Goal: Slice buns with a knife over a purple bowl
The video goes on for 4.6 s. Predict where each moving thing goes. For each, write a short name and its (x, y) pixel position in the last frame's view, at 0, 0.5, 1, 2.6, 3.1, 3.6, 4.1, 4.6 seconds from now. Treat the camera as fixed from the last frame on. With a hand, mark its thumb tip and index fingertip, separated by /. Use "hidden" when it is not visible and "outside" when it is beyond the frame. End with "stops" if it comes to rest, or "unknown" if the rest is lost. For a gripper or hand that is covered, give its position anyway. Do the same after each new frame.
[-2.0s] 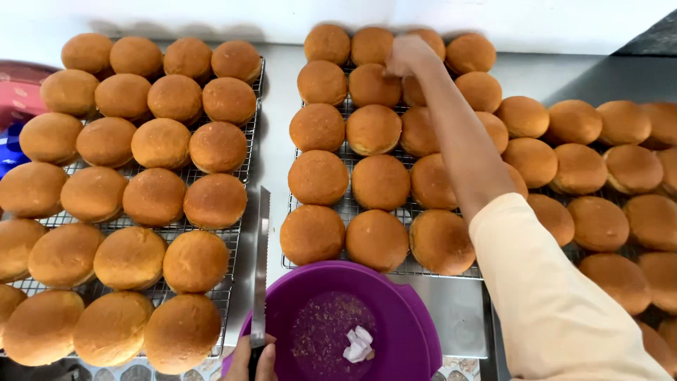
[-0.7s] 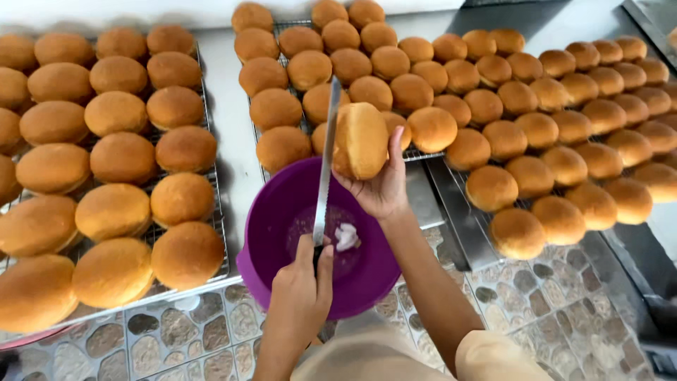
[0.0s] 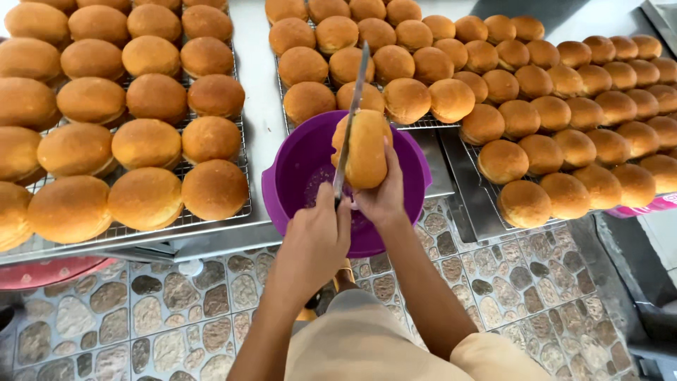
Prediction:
serrated bread knife: (347, 143) (353, 184) (363, 203) hidden hidden (311, 118) (366, 126) (366, 183)
golden round bun: (363, 148) (367, 156) (374, 136) outside outside stops
golden round bun: outside outside outside outside outside outside (391, 95) (393, 142)
left hand: (350, 211)/(338, 216) (364, 216)/(352, 221) (371, 223)/(361, 221) unknown
right hand: (391, 133)/(367, 132) (392, 134)/(371, 136) (396, 116)/(376, 120) outside outside outside (430, 78)/(379, 78) (415, 142)/(381, 136)

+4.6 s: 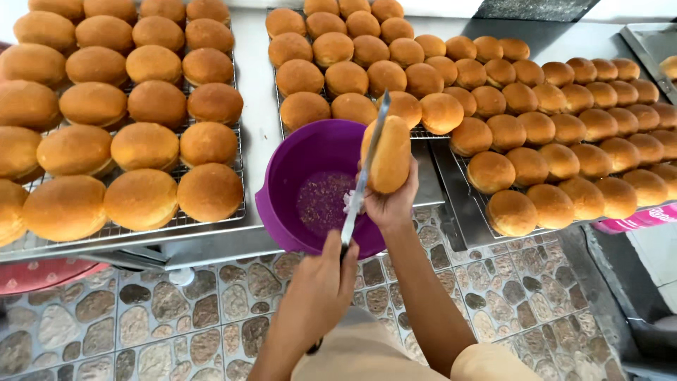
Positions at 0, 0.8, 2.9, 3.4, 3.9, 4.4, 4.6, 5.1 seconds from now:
serrated bread knife: (360, 190) (359, 208) hidden hidden (292, 188) (320, 130) (354, 150) (337, 183)
golden round bun: (386, 153) (386, 154) (280, 8) (281, 1) stops
golden round bun: (285, 23) (285, 23) (285, 23) (285, 23) outside (350, 74) (376, 117) (355, 161)
right hand: (407, 154)/(375, 148) (407, 141)/(389, 136) outside (273, 10)/(304, 26) (268, 2)/outside (386, 61)/(344, 65) (413, 108)/(364, 103) (384, 148)/(357, 142)

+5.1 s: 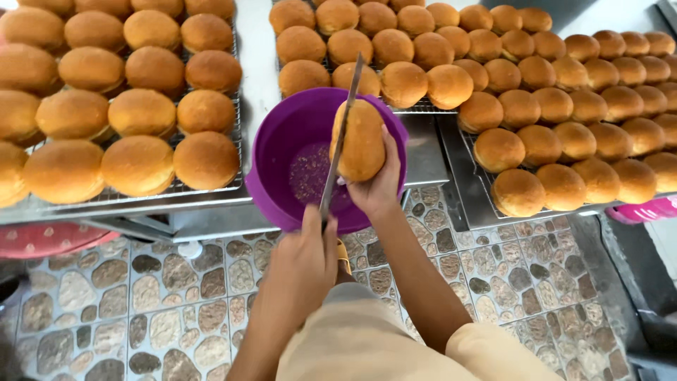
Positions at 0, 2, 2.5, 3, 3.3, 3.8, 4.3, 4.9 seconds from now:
serrated bread knife: (335, 161) (286, 206) (285, 196) (284, 186) (275, 115) (344, 135) (332, 127) (342, 172)
golden round bun: (358, 140) outside outside outside stops
golden round bun: (292, 16) (292, 16) (292, 16) (278, 8) outside (370, 95) (351, 130) (360, 123)
left hand: (335, 226)/(330, 233) (288, 253)/(276, 236) unknown
right hand: (388, 126)/(360, 120) outside outside (269, 7)/outside outside (404, 87)/(357, 83) (379, 114)/(353, 114) (383, 102)/(363, 104)

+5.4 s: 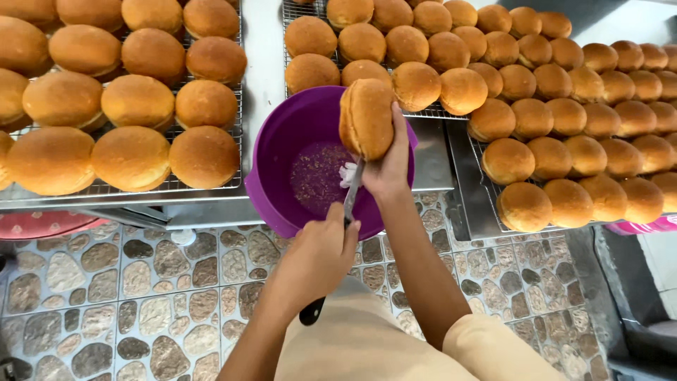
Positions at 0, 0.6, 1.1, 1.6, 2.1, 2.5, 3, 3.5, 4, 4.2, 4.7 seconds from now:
serrated bread knife: (352, 193) (313, 208) (268, 191) (268, 187) (313, 122) (350, 180) (337, 192) (336, 184) (335, 176) (315, 203) (254, 184)
golden round bun: (368, 119) (360, 43) (292, 11) (303, 9) stops
golden round bun: (310, 37) (310, 37) (310, 37) (299, 38) (355, 37) (385, 117) (366, 137) (340, 135) (330, 119) (346, 70) (295, 42)
left hand: (358, 219)/(347, 218) (309, 260)/(295, 264) (275, 237)/(265, 232) (275, 232)/(266, 227) (315, 192)/(317, 188) (346, 241)/(342, 243) (349, 230)/(340, 235) (347, 206)/(336, 209) (343, 202)/(329, 198) (302, 265)/(301, 262) (260, 233)/(251, 243)
right hand: (390, 103)/(368, 104) (389, 22)/(370, 26) outside (286, 27)/(317, 20) (393, 21)/(345, 17) (410, 116)/(378, 107) (393, 127)/(372, 124) (374, 119)/(352, 119) (359, 95)/(338, 101) (377, 50)/(363, 49) (295, 20)/(301, 11)

